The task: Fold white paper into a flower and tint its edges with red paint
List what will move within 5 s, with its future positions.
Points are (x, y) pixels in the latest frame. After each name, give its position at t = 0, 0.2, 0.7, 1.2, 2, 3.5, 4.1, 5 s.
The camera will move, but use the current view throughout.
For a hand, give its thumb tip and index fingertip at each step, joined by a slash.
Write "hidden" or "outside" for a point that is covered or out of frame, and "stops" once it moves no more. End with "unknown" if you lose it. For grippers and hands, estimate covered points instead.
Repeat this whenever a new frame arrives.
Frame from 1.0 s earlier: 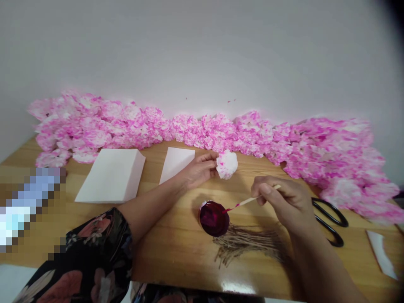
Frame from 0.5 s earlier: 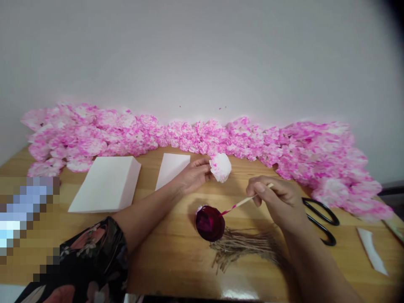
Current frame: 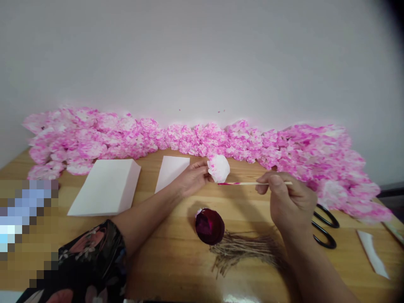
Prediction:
thin wooden paint stick: (254, 183) (253, 182) (255, 180) (254, 179) (260, 171) (238, 220) (244, 202) (260, 172)
right hand: (269, 177)/(259, 182) (268, 177)/(257, 182) (274, 175)/(261, 179) (270, 176)/(260, 179) (282, 169)/(268, 170) (232, 219)/(231, 227) (251, 191)/(244, 202) (283, 167)/(273, 172)

